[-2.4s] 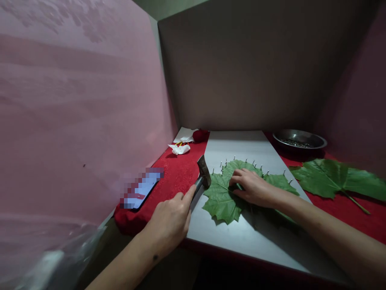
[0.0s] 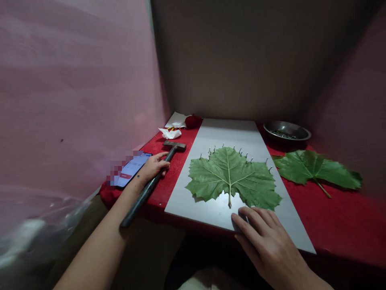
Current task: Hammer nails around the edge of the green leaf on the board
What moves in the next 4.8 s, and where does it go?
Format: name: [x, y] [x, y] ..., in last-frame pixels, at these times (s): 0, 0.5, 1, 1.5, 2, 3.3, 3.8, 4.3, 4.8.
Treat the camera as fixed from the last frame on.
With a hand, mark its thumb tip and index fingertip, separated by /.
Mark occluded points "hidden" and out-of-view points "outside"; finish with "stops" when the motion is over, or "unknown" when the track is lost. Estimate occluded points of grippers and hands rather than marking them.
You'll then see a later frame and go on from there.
hammer with dark handle: [158, 176] [158, 174] [157, 173] [157, 174] [159, 175] [158, 176] [158, 174] [178, 160] [184, 163]
left hand: [171, 158]/[172, 157] [171, 163]/[171, 153] [169, 162]/[169, 153] [171, 159]/[172, 158] [171, 159]/[173, 157] [170, 164]/[171, 154] [169, 165]/[170, 152] [181, 163]/[191, 144] [182, 164]/[192, 145]
right hand: [243, 232]/[231, 219] [224, 231]/[219, 196] [246, 180]/[241, 158] [219, 183]/[210, 171] [196, 171]/[195, 166] [196, 167]/[198, 160] [196, 169]/[198, 160] [193, 171]/[197, 162] [192, 172]/[197, 164]

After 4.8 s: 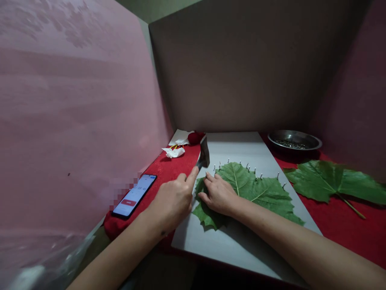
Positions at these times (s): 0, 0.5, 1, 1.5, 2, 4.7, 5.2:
hammer with dark handle: [190, 187] [189, 191] [183, 183] [187, 177] [184, 180] [169, 193] [167, 201]
left hand: [188, 189]/[197, 166] [187, 192]/[196, 172] [185, 189]/[191, 167] [189, 186]/[195, 163] [186, 186]/[190, 163] [179, 182]/[176, 175] [177, 187]/[176, 175]
right hand: [199, 194]/[204, 184] [199, 195]/[204, 185] [199, 195]/[204, 185] [198, 196]/[205, 185] [198, 196]/[205, 186] [290, 145]/[288, 147] [298, 142]/[297, 140]

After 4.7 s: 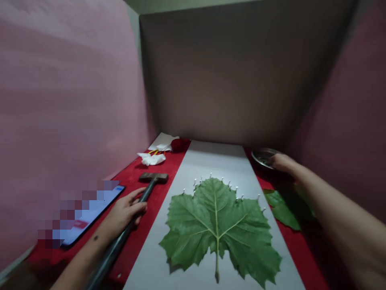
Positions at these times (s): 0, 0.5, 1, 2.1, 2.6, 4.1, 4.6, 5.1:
hammer with dark handle: [134, 216] [130, 226] [129, 228] [138, 226] [139, 226] [135, 227] [122, 238] [135, 230]
small metal nail: hidden hidden [270, 151] [171, 197] [171, 196] [170, 200] [171, 197] [171, 197]
left hand: [149, 202]/[148, 190] [146, 208]/[149, 191] [145, 210]/[149, 191] [150, 204]/[152, 197] [150, 203]/[151, 195] [149, 204]/[149, 193] [125, 239]/[145, 208] [130, 235]/[147, 203]
right hand: [271, 165]/[268, 167] [277, 162]/[277, 161] [266, 149]/[267, 150] [174, 196]/[170, 196] [174, 196]/[170, 196] [174, 197]/[171, 181] [174, 197]/[175, 173] [175, 196]/[175, 172]

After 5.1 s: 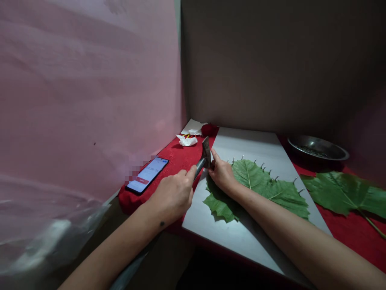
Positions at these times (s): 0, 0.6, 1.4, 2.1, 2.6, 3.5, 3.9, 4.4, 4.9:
hammer with dark handle: [189, 183] [188, 177] [193, 182] [184, 178] [176, 193] [173, 194] [187, 185] [188, 173] [190, 179]
left hand: [187, 185]/[195, 167] [190, 182]/[195, 163] [191, 185]/[197, 166] [184, 184]/[188, 164] [179, 194]/[183, 176] [176, 196]/[181, 175] [189, 190]/[195, 167] [194, 178]/[198, 155] [193, 181]/[198, 159]
right hand: [211, 169]/[211, 149] [211, 168]/[211, 149] [212, 168]/[212, 150] [212, 167]/[210, 153] [215, 171]/[206, 162] [206, 186]/[206, 173] stops

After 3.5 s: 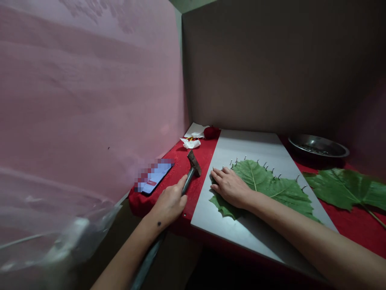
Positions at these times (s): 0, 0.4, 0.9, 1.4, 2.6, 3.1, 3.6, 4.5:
hammer with dark handle: [181, 193] [194, 184] [195, 172] [197, 178] [189, 177] [179, 187] stops
left hand: [184, 195]/[187, 175] [196, 188]/[201, 167] [200, 176]/[203, 155] [199, 180]/[203, 159] [195, 177]/[196, 159] [189, 181]/[187, 166] [192, 181]/[186, 168] [191, 181]/[185, 168]
right hand: [211, 185]/[210, 173] [210, 185]/[211, 174] [210, 185]/[211, 174] [210, 185]/[211, 175] [209, 184]/[211, 177] [213, 178]/[216, 179] [251, 179]/[245, 171] [248, 196]/[237, 189]

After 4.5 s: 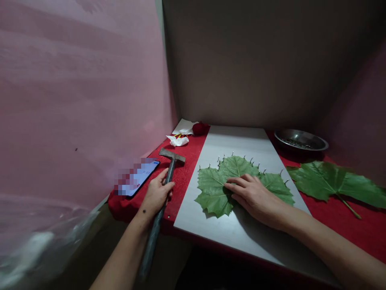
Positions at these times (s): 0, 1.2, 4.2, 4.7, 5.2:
small metal nail: hidden hidden [309, 140] [301, 183] [299, 187]
right hand: [233, 194]/[223, 188] [275, 166]/[266, 167] [317, 136]/[314, 136] [304, 187]/[300, 182] [302, 187]/[298, 185]

